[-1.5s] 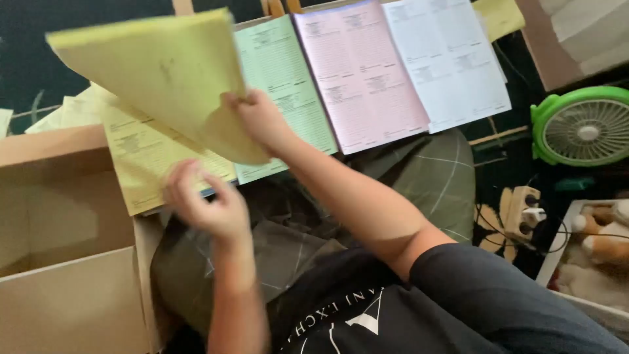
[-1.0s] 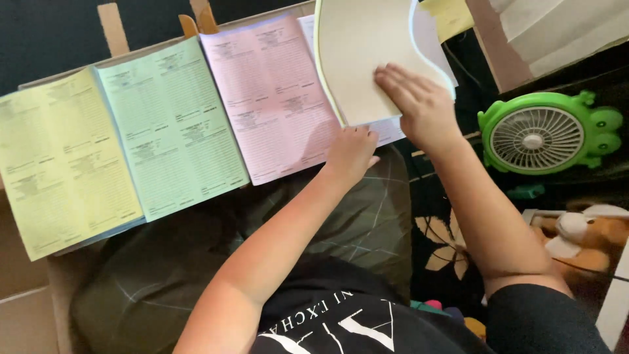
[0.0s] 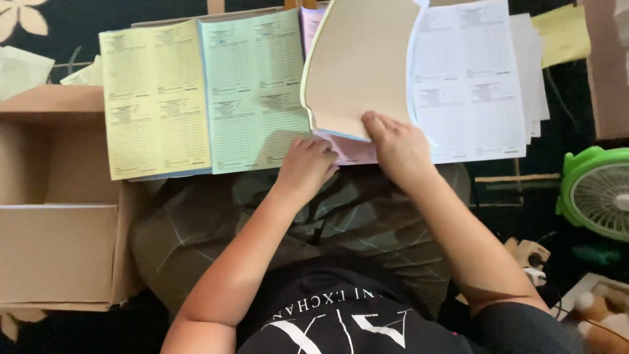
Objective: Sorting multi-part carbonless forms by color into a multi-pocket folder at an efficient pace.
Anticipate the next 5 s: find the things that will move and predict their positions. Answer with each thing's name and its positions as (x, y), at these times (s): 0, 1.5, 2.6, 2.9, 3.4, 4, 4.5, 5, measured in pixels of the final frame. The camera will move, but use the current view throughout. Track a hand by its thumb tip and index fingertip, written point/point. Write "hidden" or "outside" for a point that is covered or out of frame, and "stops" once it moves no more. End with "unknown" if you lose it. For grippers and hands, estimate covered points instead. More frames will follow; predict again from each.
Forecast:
bundle of colored forms with brown cover: (362, 67) (234, 92) (126, 92) (120, 102) (135, 101) (155, 70) (492, 66) (469, 84)
left hand: (335, 170)/(334, 161) (236, 169)/(225, 174) (142, 171)/(135, 177) (134, 171)/(129, 179) (142, 168)/(135, 179) (167, 167)/(157, 156) (449, 173)/(440, 160) (441, 160)/(439, 155)
right hand: (381, 131)/(366, 121) (271, 168)/(254, 145) (175, 152)/(167, 150) (165, 160)/(152, 154) (173, 158)/(161, 150) (196, 92)/(212, 96) (530, 107)/(495, 85) (487, 150)/(474, 136)

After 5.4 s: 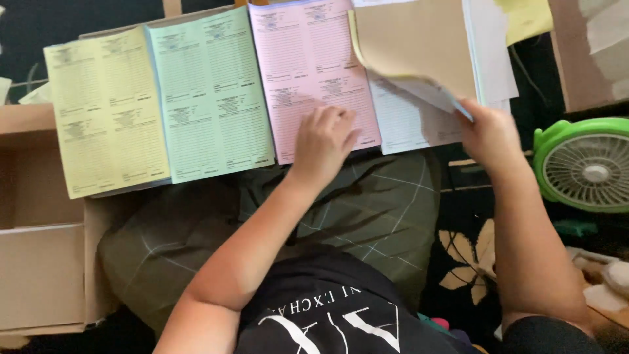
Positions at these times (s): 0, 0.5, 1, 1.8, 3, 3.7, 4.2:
bundle of colored forms with brown cover: (415, 47) (304, 72) (302, 73) (190, 79) (187, 101) (187, 102) (180, 101)
left hand: (358, 134)/(354, 117) (300, 166)/(297, 154) (298, 163)/(289, 166) (200, 185)/(190, 177) (192, 176)/(186, 183) (199, 185)/(183, 180) (176, 171)/(176, 177)
right hand: (458, 115)/(453, 105) (330, 142)/(317, 130) (329, 149)/(315, 130) (228, 145)/(209, 132) (232, 170)/(207, 151) (227, 180)/(205, 151) (218, 175)/(208, 148)

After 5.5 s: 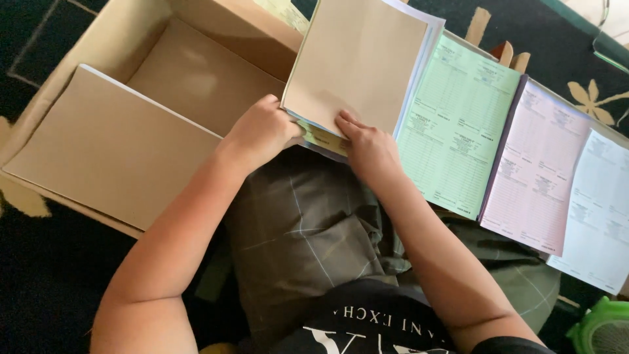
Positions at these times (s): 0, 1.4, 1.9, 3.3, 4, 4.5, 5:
bundle of colored forms with brown cover: (359, 64) outside outside (551, 180) (554, 187) stops
left hand: (306, 142)/(290, 139) (551, 281)/(562, 279) (570, 283)/(584, 271) (477, 237)/(481, 222) (498, 232)/(491, 233) (501, 227)/(495, 227) (493, 222)/(493, 222)
right hand: (350, 146)/(336, 121) outside (615, 288)/(614, 270) (524, 241)/(518, 221) (514, 249)/(521, 222) (509, 243)/(516, 220) (513, 244)/(520, 223)

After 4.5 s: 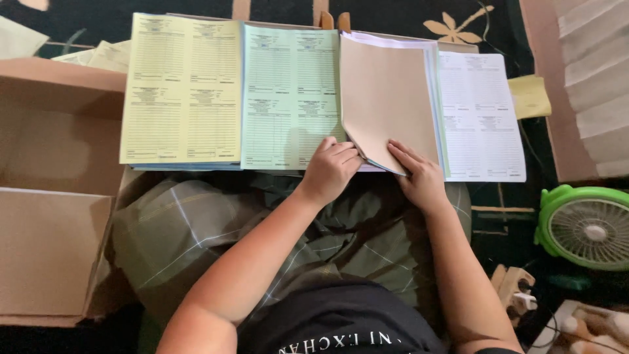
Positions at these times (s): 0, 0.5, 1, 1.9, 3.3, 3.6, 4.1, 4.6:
bundle of colored forms with brown cover: (389, 101) (390, 101) (392, 103) (391, 101) (294, 94) stops
left hand: (364, 157)/(361, 160) (363, 158)/(363, 158) (360, 161)/(358, 157) (371, 168)/(360, 154) (258, 173)/(255, 160) (256, 176)/(252, 161) (254, 162)/(249, 168) (249, 158)/(248, 166)
right hand: (395, 171)/(386, 147) (393, 169)/(387, 148) (394, 169)/(390, 147) (395, 169)/(388, 148) (310, 159)/(295, 145) (312, 161)/(296, 145) (311, 163)/(293, 145) (303, 170)/(288, 145)

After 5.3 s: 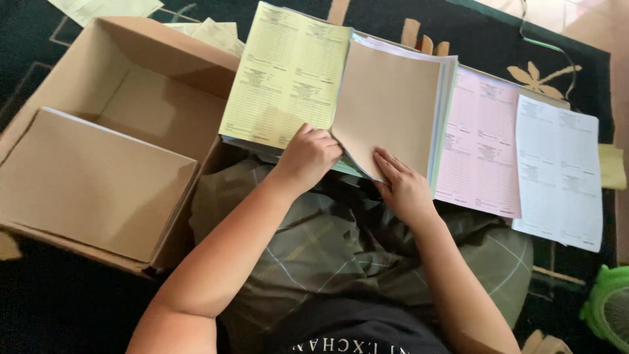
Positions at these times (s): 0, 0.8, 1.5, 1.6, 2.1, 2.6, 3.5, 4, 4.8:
bundle of colored forms with brown cover: (389, 108) (292, 27) (287, 69) (286, 70) (288, 73) (379, 37) (575, 173) (578, 173) (572, 174)
left hand: (338, 155)/(335, 158) (246, 141)/(241, 130) (235, 135)/(234, 133) (235, 138)/(233, 132) (227, 132)/(222, 135) (392, 140)/(387, 135) (523, 229)/(538, 217) (534, 230)/(544, 219) (538, 228)/(524, 225)
right hand: (377, 183)/(372, 156) (315, 90)/(307, 88) (287, 134)/(281, 130) (287, 135)/(280, 128) (281, 138)/(280, 127) (414, 71)/(395, 84) (569, 227)/(566, 216) (564, 230)/(559, 215) (564, 239)/(561, 216)

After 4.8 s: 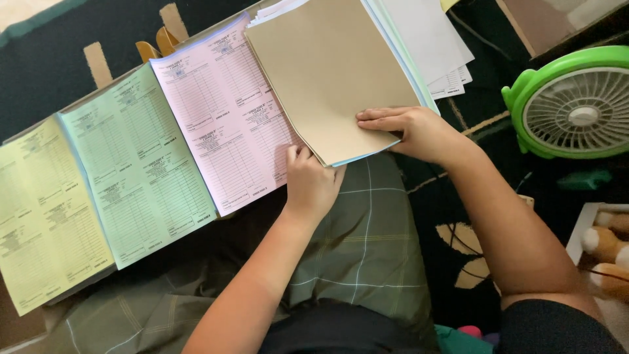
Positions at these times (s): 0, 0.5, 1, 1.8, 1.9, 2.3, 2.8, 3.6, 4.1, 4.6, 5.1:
bundle of colored forms with brown cover: (332, 79) (334, 82) (334, 74) (327, 67) (334, 68) (232, 81) (227, 115) (168, 105) (116, 166) (90, 189) outside
right hand: (385, 143)/(360, 127) (382, 140)/(361, 127) (376, 137)/(358, 124) (374, 131)/(355, 123) (383, 130)/(370, 123) (308, 127)/(272, 119) (292, 177)/(257, 170) (232, 139)/(228, 138) (186, 215)/(162, 208) (160, 237)/(148, 220) outside

